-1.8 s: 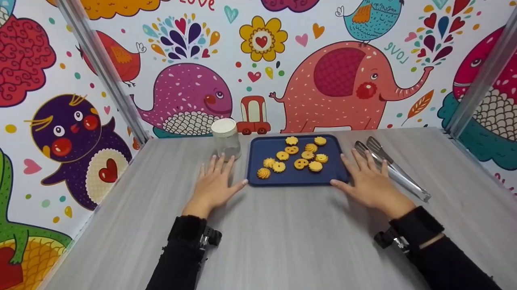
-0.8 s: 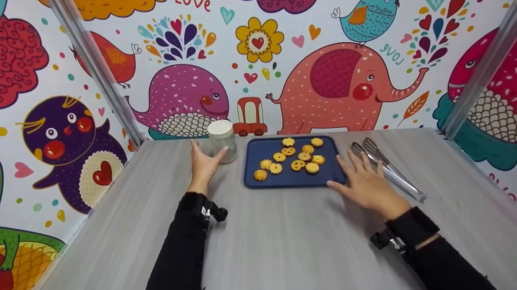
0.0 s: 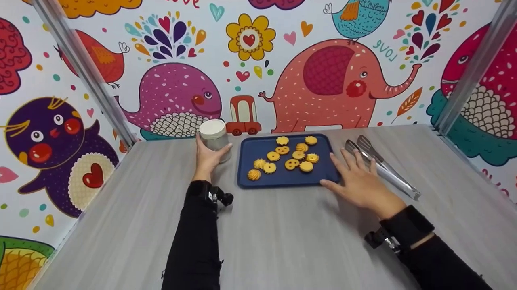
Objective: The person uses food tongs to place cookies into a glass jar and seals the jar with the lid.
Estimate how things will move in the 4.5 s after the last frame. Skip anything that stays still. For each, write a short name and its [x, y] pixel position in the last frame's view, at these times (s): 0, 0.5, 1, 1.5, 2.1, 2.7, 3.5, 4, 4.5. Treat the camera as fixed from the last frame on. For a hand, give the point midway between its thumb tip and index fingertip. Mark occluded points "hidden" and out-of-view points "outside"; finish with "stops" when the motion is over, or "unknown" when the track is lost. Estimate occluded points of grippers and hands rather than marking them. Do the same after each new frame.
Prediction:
clear glass jar: [217, 146] [217, 146] [216, 146] [209, 147] [205, 145] [234, 164] [275, 192] [280, 202] [283, 205]
white round jar lid: [212, 127] [212, 128] [212, 129] [201, 127] [195, 123] [228, 140] [273, 169] [279, 179] [282, 184]
left hand: [212, 141] [213, 139] [215, 141] [207, 138] [200, 135] [234, 152] [277, 181] [281, 188] [283, 194]

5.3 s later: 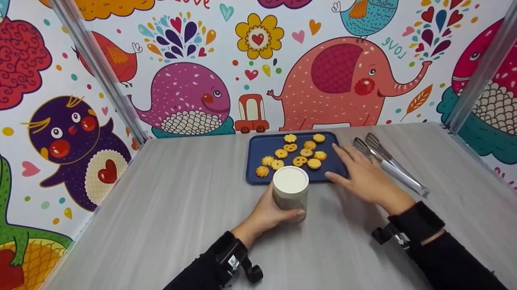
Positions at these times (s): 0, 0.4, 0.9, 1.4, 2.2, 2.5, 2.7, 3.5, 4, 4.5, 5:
right hand: [329, 163] [310, 166] [291, 181] [289, 186] stops

